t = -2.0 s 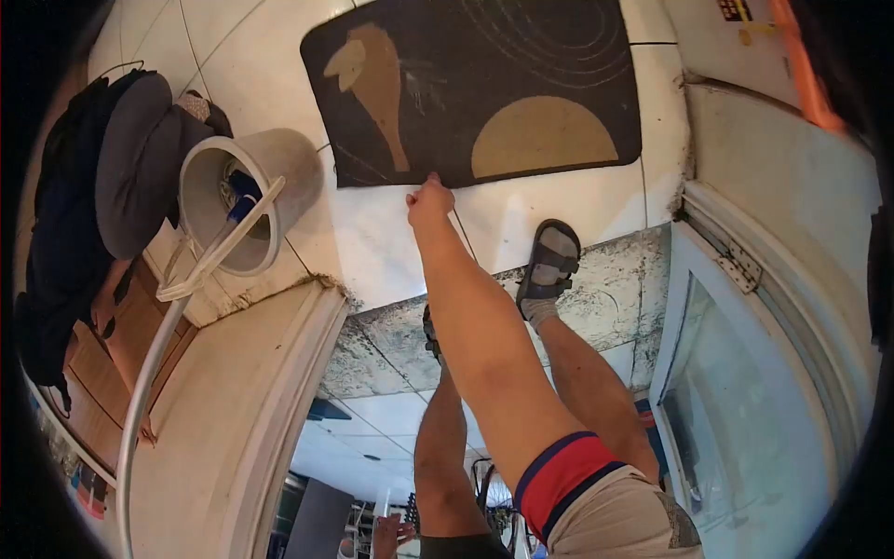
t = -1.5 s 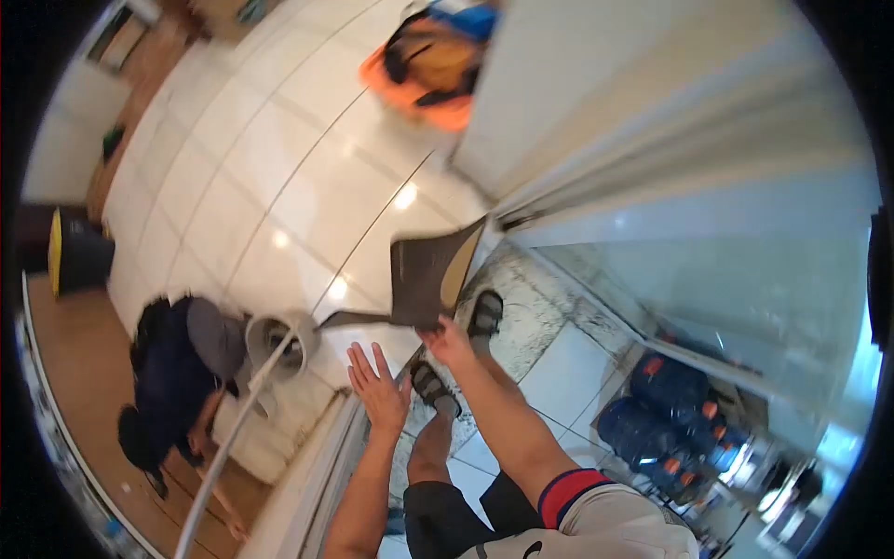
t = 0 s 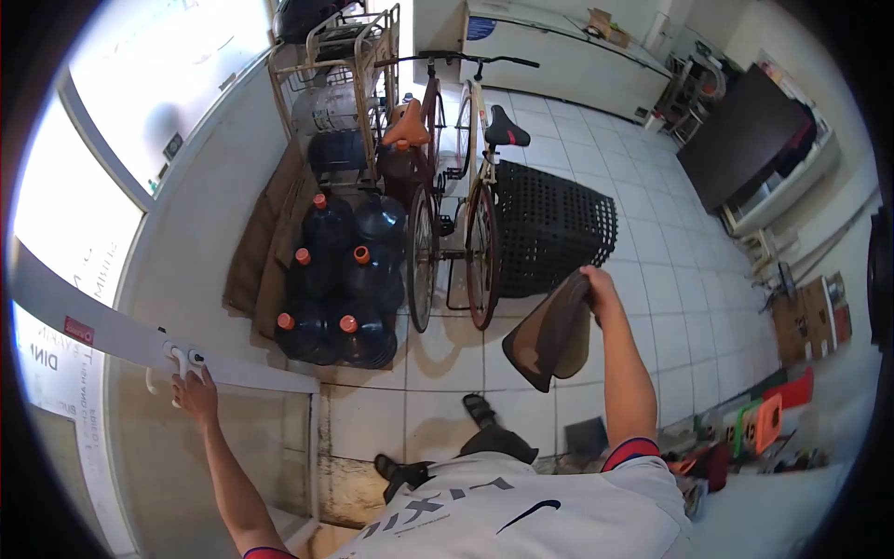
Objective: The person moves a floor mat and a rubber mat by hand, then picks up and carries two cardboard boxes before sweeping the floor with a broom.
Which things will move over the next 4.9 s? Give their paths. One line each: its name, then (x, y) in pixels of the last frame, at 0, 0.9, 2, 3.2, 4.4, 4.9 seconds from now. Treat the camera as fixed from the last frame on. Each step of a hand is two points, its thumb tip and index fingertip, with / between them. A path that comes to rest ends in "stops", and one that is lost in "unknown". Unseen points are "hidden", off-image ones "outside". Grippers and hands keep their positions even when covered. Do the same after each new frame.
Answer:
dark patterned floor mat: (549, 335) (544, 221) stops
white-framed glass door: (182, 447) (172, 508) (208, 508) outside stops
left hand: (202, 368)/(197, 383) (293, 423)/(283, 432) outside outside unknown
right hand: (581, 269)/(577, 271) (483, 377)/(484, 375) outside/(319, 553) outside unknown

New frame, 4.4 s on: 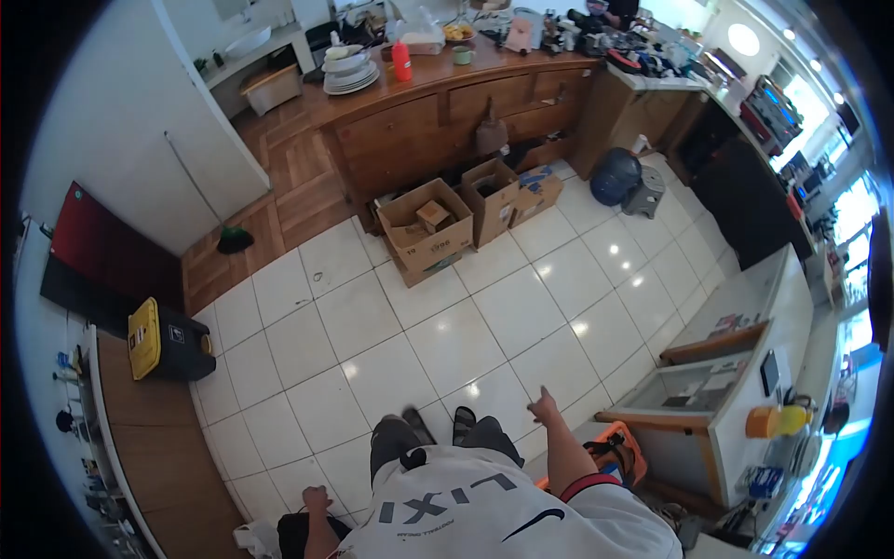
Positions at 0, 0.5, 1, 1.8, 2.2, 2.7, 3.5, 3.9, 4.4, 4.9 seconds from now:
open cardboard box with a small carton inside: (426, 224) (426, 224) (449, 250) (509, 314) (491, 406) (456, 455) hidden hidden hidden hidden
cardboard box with green Pristine logo: (434, 264) (434, 264) (434, 264) (419, 267) (417, 287) (503, 353) outside outside outside outside
left hand: (326, 488)/(323, 484) (328, 353)/(327, 352) (391, 271)/(385, 275) (389, 269)/(389, 272) (384, 295)/(384, 292) (419, 318)/(423, 324) outside outside unknown
right hand: (529, 405)/(537, 396) (447, 286)/(463, 290) (466, 262)/(467, 266) (517, 355)/(517, 359) (474, 438)/(481, 441) (409, 473)/(412, 485) outside outside outside outside

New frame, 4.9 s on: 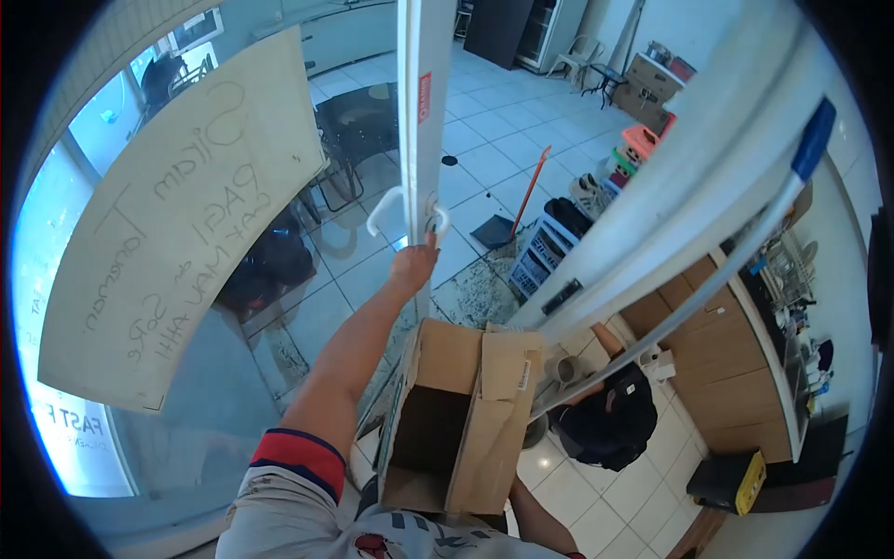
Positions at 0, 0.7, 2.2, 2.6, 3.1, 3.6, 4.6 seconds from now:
white-framed glass door: (244, 238) (166, 258) (182, 216) (203, 246) (220, 263) (220, 345) (220, 345)
cardboard box with green Pristine logo: (461, 416) (435, 261) (399, 178) (399, 178) hidden hidden hidden
left hand: (439, 254)/(428, 241) (287, 177)/(279, 184) (258, 168)/(250, 171) (288, 162)/(282, 165) (376, 361)/(379, 367) (486, 451)/(480, 455) unknown
right hand: (480, 448)/(481, 439) (440, 271)/(447, 263) (373, 190)/(378, 192) (289, 139)/(281, 140) (325, 187)/(323, 181) (303, 427)/(293, 424) unknown

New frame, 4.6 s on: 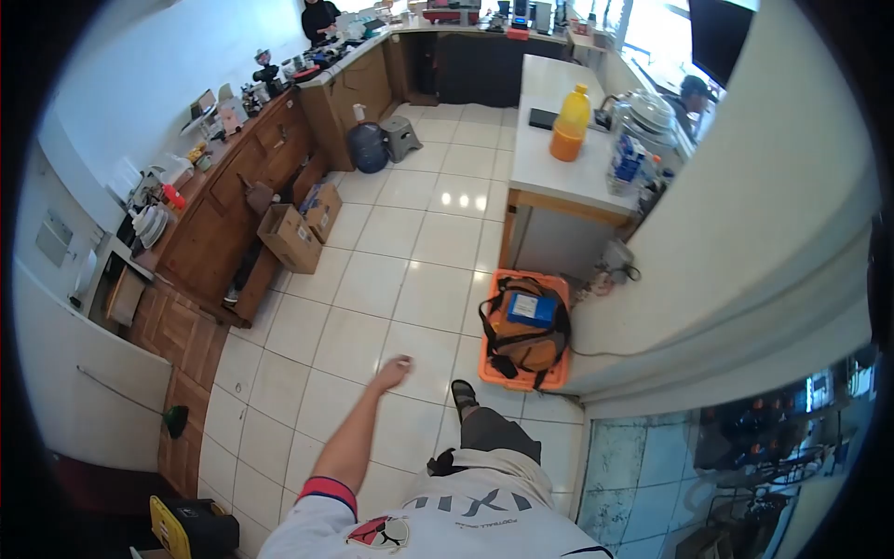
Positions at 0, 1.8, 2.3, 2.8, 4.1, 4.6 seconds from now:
gray plastic step stool: (401, 137) (401, 137) (404, 162) (408, 197) (398, 488) (398, 488)

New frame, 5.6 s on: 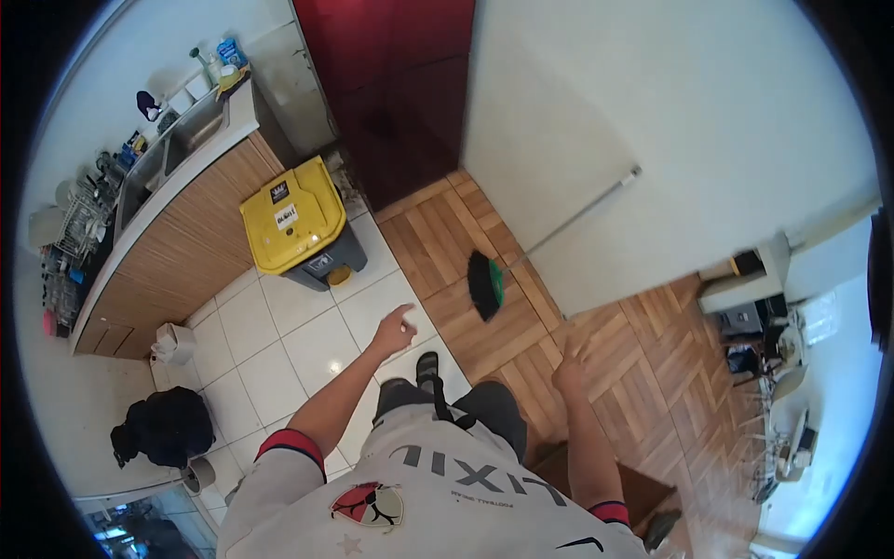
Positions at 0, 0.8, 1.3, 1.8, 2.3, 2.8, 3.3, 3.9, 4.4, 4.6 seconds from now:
green broom with metal handle: (535, 249) (512, 231) (421, 235) (392, 229) (390, 248) (390, 277) (456, 345) (464, 255) (444, 381) (407, 298)
left hand: (419, 325)/(414, 330) (409, 436)/(397, 449) (411, 443)/(405, 454) (400, 446)/(396, 454) (323, 418)/(322, 422) (228, 365)/(230, 367) (224, 334)/(227, 336) (242, 272)/(244, 272) (257, 237)/(261, 239) (253, 223)/(258, 222)
right hand: (560, 362)/(569, 343) (579, 185)/(580, 185) (513, 205)/(509, 202) (433, 220)/(432, 218) (433, 254)/(434, 251) (384, 315)/(390, 316) (432, 401)/(437, 406) (454, 290)/(455, 292) (366, 423)/(370, 429) (319, 353)/(331, 354)

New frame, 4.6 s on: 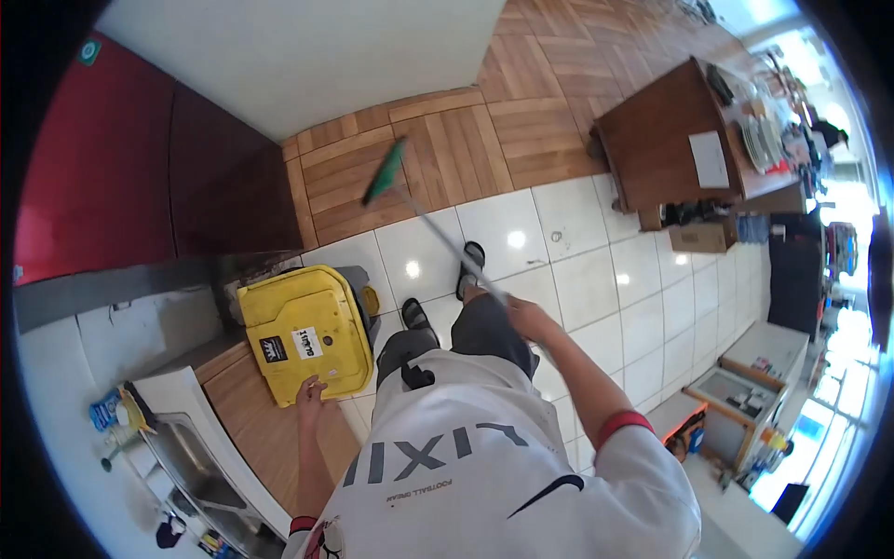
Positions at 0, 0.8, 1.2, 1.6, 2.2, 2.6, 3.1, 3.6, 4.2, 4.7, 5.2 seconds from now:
green broom with metal handle: (425, 219) (557, 227) (546, 137) (607, 173) (615, 208) (615, 181) (618, 194) (634, 249) (592, 184) (645, 304) (548, 237)
left hand: (320, 385)/(319, 377) (335, 360)/(335, 358) (354, 254)/(351, 253) (378, 215)/(372, 220) (367, 209)/(361, 213) (389, 191)/(382, 194) (380, 214)/(375, 218) (381, 190)/(376, 194) (445, 172)/(438, 174) (439, 224)/(435, 223) (400, 312)/(399, 311)
right hand: (512, 306)/(510, 294) (598, 335)/(601, 323) (569, 198)/(566, 200) (602, 234)/(596, 238) (594, 271)/(584, 277) (599, 239)/(591, 245) (593, 272)/(584, 280) (620, 316)/(614, 324) (596, 253)/(594, 249) (642, 371)/(637, 375) (563, 331)/(563, 324)

